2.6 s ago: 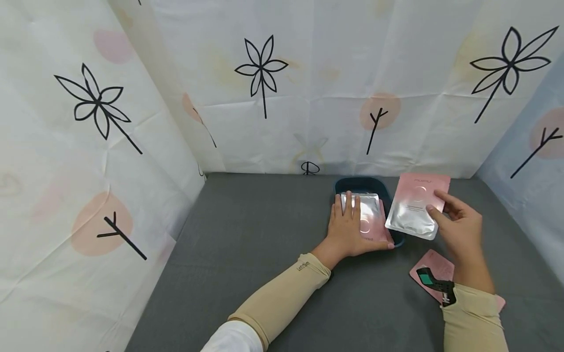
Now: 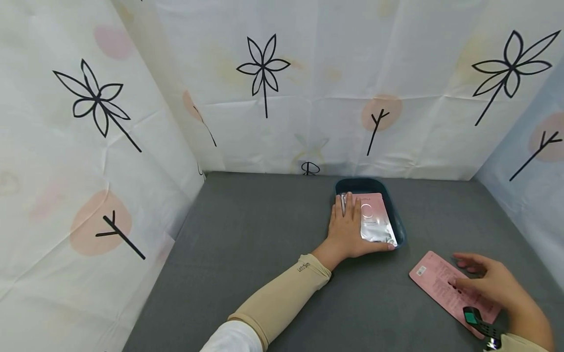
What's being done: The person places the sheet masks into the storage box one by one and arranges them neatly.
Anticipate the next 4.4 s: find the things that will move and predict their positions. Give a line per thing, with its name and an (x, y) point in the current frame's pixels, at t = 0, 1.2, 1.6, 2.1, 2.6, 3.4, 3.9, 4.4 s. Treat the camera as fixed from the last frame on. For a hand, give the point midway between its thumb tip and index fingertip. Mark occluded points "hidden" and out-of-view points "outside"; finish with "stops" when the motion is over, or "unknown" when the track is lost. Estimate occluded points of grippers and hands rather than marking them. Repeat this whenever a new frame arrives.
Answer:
pink sheet mask packet with printed text: (453, 291) (446, 282) (441, 267) (442, 249) (432, 222) (407, 209) (373, 220) (368, 219)
right hand: (455, 268) (445, 261) (439, 248) (448, 230) (453, 204) (430, 192) (394, 205) (396, 212)

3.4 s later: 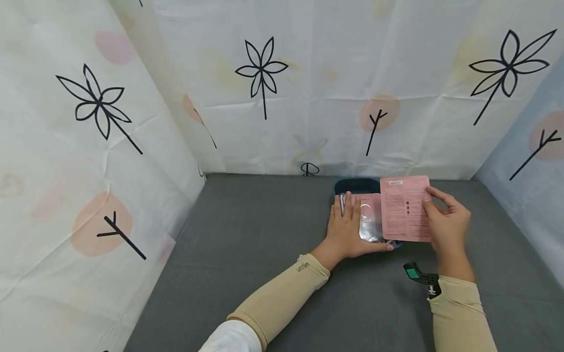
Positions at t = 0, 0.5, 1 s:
pink sheet mask packet with printed text: (405, 208) (372, 220) (366, 219)
right hand: (428, 191) (392, 205) (394, 212)

